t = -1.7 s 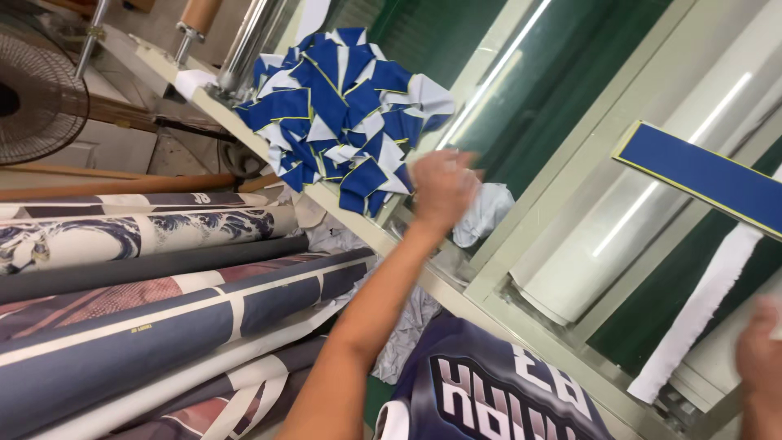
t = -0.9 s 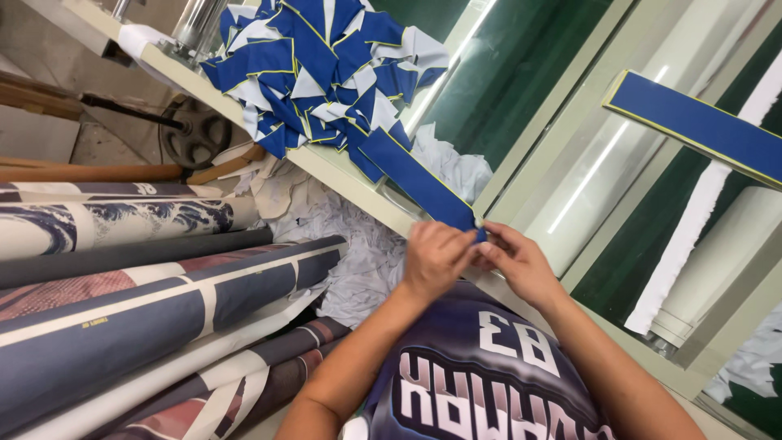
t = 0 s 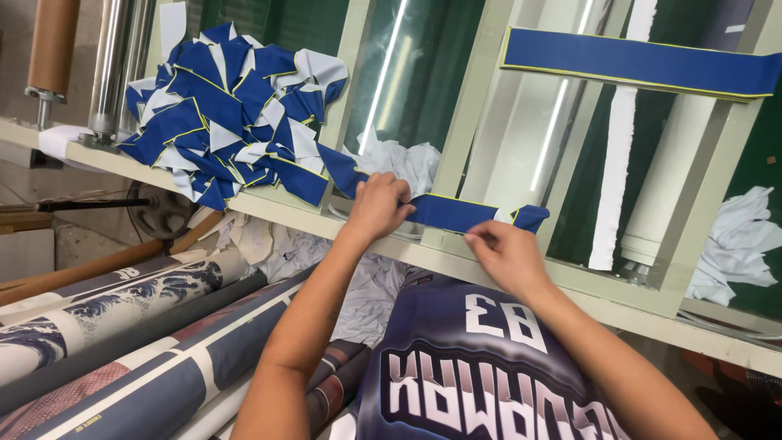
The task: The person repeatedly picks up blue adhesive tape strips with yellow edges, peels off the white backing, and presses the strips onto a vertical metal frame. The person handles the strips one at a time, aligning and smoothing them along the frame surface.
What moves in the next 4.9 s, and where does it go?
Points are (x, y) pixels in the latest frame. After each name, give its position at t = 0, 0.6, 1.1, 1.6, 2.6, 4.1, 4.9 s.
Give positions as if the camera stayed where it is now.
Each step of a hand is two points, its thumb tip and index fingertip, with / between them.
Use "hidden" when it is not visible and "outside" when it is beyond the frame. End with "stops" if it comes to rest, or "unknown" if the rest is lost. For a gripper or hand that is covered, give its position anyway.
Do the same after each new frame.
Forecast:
blue strip with yellow edges: (440, 211) (418, 192) (546, 199) (582, 232) (593, 244) (534, 245) (533, 196)
left hand: (412, 211)/(404, 201) (462, 224)/(461, 206) (479, 222)/(539, 178) (485, 201)/(484, 198) (482, 212)/(473, 211) (431, 198)/(422, 186) (430, 153)/(420, 139)
right hand: (470, 235)/(475, 229) (487, 217)/(486, 209) (643, 191)/(638, 166) (698, 261)/(703, 261) (698, 276)/(701, 273) (624, 287)/(634, 288) (611, 250)/(621, 262)

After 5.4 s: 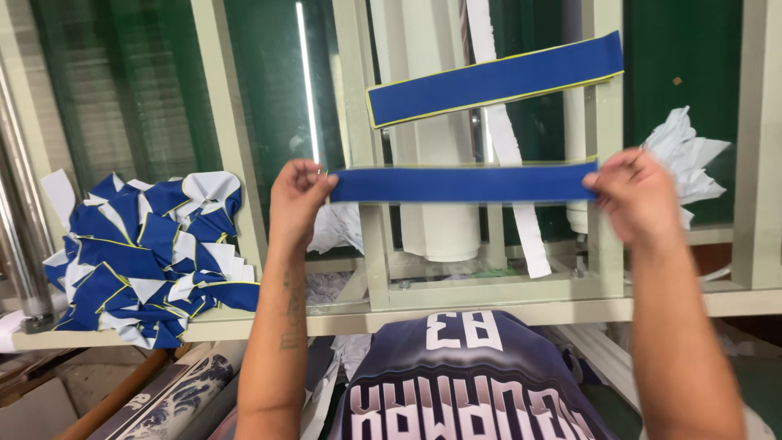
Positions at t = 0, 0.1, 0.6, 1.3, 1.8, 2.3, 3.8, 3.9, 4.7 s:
blue strip with yellow edges: (464, 183) (484, 131) (502, 64) (502, 57) (498, 62) (500, 60) (441, 126) stops
blue strip with yellow edges: (232, 295) (232, 295) (232, 295) (232, 295) (232, 295) (232, 295) (232, 295) (228, 303) (366, 284)
left hand: (332, 179)/(319, 168) (340, 148)/(326, 137) (369, 101)/(353, 96) (369, 94)/(352, 91) (369, 93)/(352, 92) (366, 96)/(350, 94) (272, 212)/(246, 210) (234, 248)/(210, 257) (411, 318)/(402, 302)
right hand: (598, 179)/(614, 166) (628, 126)/(645, 107) (620, 49)/(635, 31) (634, 38)/(649, 20) (624, 45)/(637, 29) (634, 41)/(648, 28) unknown

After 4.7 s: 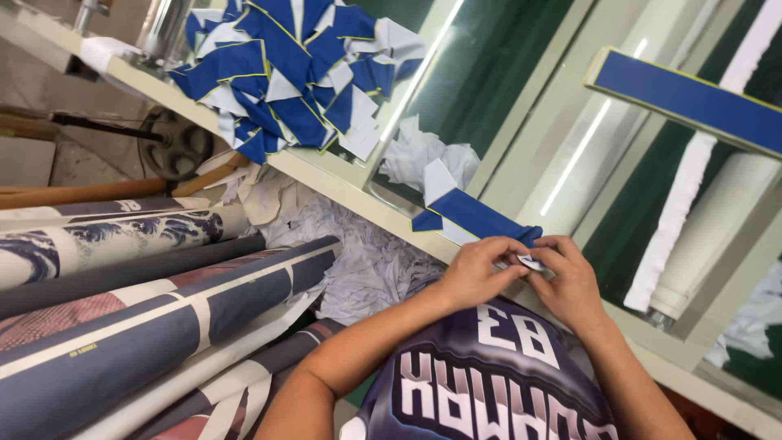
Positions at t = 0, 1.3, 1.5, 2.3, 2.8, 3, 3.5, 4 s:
blue strip with yellow edges: (477, 218) (503, 223) (507, 220) (652, 246) outside (635, 242) (563, 232) (542, 236)
left hand: (523, 268)/(523, 249) (569, 281)/(565, 264) (559, 259)/(558, 258) (602, 277)/(642, 233) (571, 242)/(584, 230) (495, 201)/(496, 198) (486, 171)/(478, 164) (456, 177)/(446, 177)
right hand: (526, 270)/(528, 249) (578, 262)/(581, 257) (581, 250)/(589, 210) (728, 276)/(746, 209) outside outside (643, 291)/(662, 277) (622, 292)/(645, 283)

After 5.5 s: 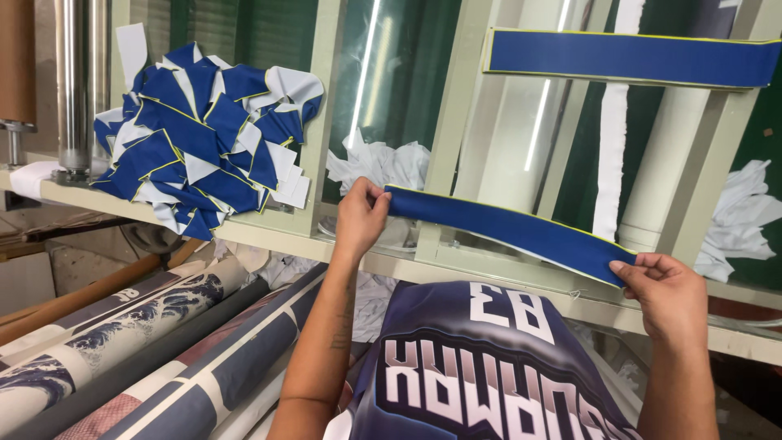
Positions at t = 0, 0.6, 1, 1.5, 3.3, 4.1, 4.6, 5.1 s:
blue strip with yellow edges: (511, 229) (499, 230) (590, 142) (623, 65) (555, 65) stops
blue strip with yellow edges: hidden hidden hidden hidden hidden (294, 196) (376, 201) (363, 196)
left hand: (387, 194)/(378, 198) (394, 199)/(382, 186) (427, 119)/(418, 109) (482, 53)/(467, 50) (382, 136)/(372, 117) (413, 253)/(407, 247) (515, 331)/(537, 316) (500, 321)/(502, 305)
right hand: (617, 265)/(628, 261) (595, 260)/(599, 261) (735, 166)/(749, 163) (743, 79)/(752, 78) unknown

